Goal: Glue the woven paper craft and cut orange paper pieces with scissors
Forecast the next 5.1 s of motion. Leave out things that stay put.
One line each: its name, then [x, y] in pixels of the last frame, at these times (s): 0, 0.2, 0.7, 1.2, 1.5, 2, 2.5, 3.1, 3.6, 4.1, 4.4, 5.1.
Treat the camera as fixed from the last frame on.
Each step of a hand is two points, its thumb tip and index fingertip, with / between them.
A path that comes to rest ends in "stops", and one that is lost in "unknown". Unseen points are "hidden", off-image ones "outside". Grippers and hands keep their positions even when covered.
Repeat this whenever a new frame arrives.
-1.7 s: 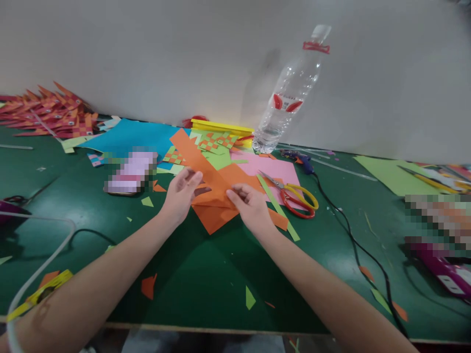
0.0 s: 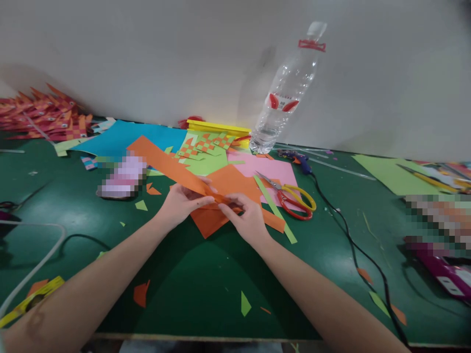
long orange paper strip: [180, 174] [182, 176] [182, 167] [180, 170] [178, 171] [184, 169] [208, 182] [262, 197] [260, 190] [259, 191] [262, 192] [265, 192]
left hand: [214, 198]/[210, 188] [214, 198]/[211, 188] [217, 201]/[215, 194] [218, 200]/[215, 196] [217, 199]/[214, 196] [213, 191]/[208, 195] [185, 169]/[177, 173] [224, 199]/[218, 199] [225, 209]/[220, 211] [223, 207]/[223, 214] [224, 209]/[223, 213] [222, 204]/[226, 211]
right hand: [219, 206]/[221, 200] [223, 204]/[222, 205] [219, 207]/[220, 205] [220, 206]/[220, 206] [220, 204]/[220, 205] [220, 205]/[221, 208] [242, 195]/[247, 196] [226, 199]/[227, 196] [232, 195]/[231, 195] [224, 202]/[225, 202] stops

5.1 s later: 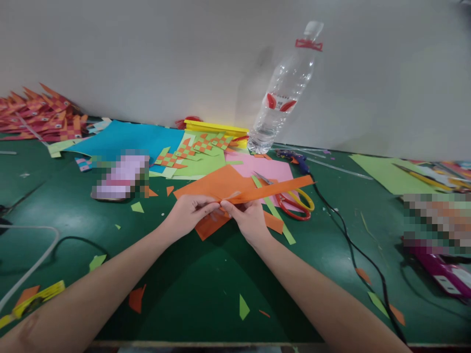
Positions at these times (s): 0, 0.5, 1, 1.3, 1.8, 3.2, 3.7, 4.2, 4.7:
long orange paper strip: [263, 192] [266, 192] [265, 192] [264, 192] [261, 188] [251, 185] [253, 183] [249, 186] [238, 180]
left hand: [219, 205]/[224, 212] [221, 207]/[222, 215] [220, 205]/[223, 215] [221, 205]/[221, 214] [220, 206]/[220, 216] [218, 205]/[216, 216] [218, 204]/[217, 215] [215, 204]/[214, 214] [202, 186]/[198, 197]
right hand: [222, 202]/[223, 205] [222, 202]/[224, 207] [223, 199]/[228, 207] [226, 197]/[231, 204] [229, 195]/[234, 204] [248, 183]/[251, 195] [253, 178]/[258, 191] [277, 167]/[277, 178] [275, 169]/[272, 180]

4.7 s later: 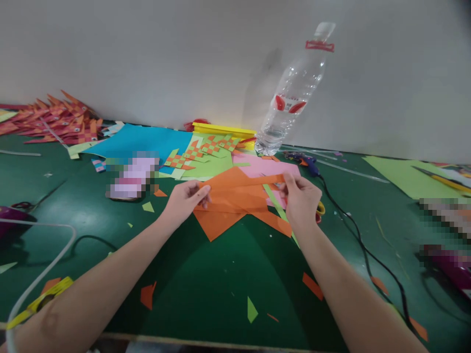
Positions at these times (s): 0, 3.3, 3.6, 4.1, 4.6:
long orange paper strip: [247, 182] [223, 187] [217, 175] [210, 203] [210, 208]
red and yellow scissors: [319, 210] [319, 210] [319, 210] [319, 210] [293, 198]
left hand: [211, 188]/[207, 198] [262, 293]/[284, 308] [212, 208]/[220, 204] [206, 203]/[216, 198] [198, 204]/[211, 199]
right hand: [284, 172]/[281, 182] [269, 177]/[267, 182] [255, 185]/[254, 190] [285, 180]/[283, 175] [293, 202]/[291, 193]

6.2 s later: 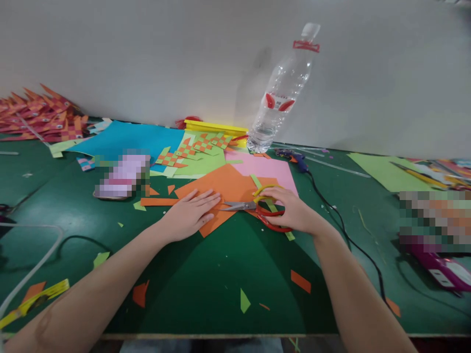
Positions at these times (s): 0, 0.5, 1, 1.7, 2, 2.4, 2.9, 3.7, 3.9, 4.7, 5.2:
long orange paper strip: [190, 203] [189, 203] [189, 203] [188, 203] [188, 203] [188, 203] [188, 203] [205, 203] [205, 203] [204, 207] [203, 208]
red and yellow scissors: [258, 207] [255, 207] [253, 207] [250, 207] [248, 207] [244, 207] [243, 208] [248, 208] [247, 208] [242, 209] [238, 210]
right hand: [268, 216]/[257, 200] [265, 216]/[255, 201] [263, 216]/[254, 200] [259, 216]/[250, 201] [258, 216]/[249, 202] [256, 216]/[248, 201] [252, 216]/[245, 202] [257, 218]/[249, 204] [255, 218]/[249, 203] [253, 218]/[245, 204] [247, 221]/[240, 209]

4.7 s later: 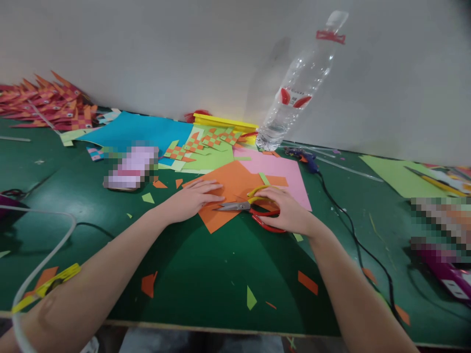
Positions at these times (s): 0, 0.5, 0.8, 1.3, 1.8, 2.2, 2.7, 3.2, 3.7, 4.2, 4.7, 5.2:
long orange paper strip: [211, 203] [211, 204] [211, 204] [210, 203] [210, 203] [210, 203] [210, 204] [210, 203] [210, 204] [215, 206] [206, 216] [207, 216]
red and yellow scissors: [252, 207] [248, 208] [246, 208] [244, 208] [244, 209] [241, 210] [239, 212] [240, 211] [239, 212] [248, 212] stops
left hand: [207, 197]/[222, 200] [209, 198]/[223, 201] [209, 199]/[223, 200] [208, 199]/[223, 200] [206, 198]/[223, 200] [205, 198]/[222, 200] [206, 198]/[222, 199] [206, 198]/[223, 200] [205, 198]/[222, 200] [205, 206]/[228, 199] [213, 204]/[227, 203] [216, 209]/[227, 206]
right hand: [261, 217]/[253, 202] [255, 220]/[248, 206] [254, 219]/[247, 206] [253, 219]/[246, 206] [252, 220]/[245, 207] [249, 220]/[244, 204] [247, 224]/[241, 207] [248, 225]/[241, 208] [248, 224]/[240, 208] [256, 222]/[251, 210] [262, 223]/[255, 211] [257, 224]/[248, 208]

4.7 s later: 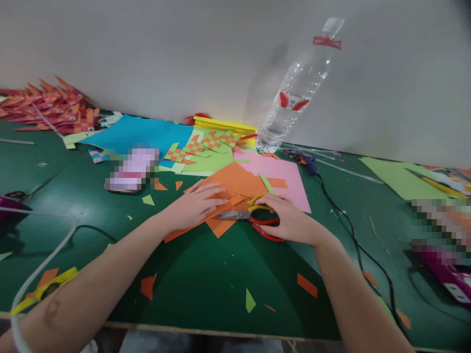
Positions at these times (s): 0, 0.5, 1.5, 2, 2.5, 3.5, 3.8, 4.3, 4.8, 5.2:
red and yellow scissors: [250, 215] [247, 215] [245, 216] [244, 216] [247, 214] [247, 211] [248, 210] [245, 212] [242, 214] [240, 216]
right hand: [261, 226]/[254, 212] [256, 226]/[248, 210] [253, 226]/[247, 209] [251, 228]/[245, 212] [255, 224]/[252, 208] [255, 220]/[248, 204] [257, 219]/[250, 204] [253, 221]/[246, 206] [251, 225]/[244, 208] [249, 226]/[243, 210]

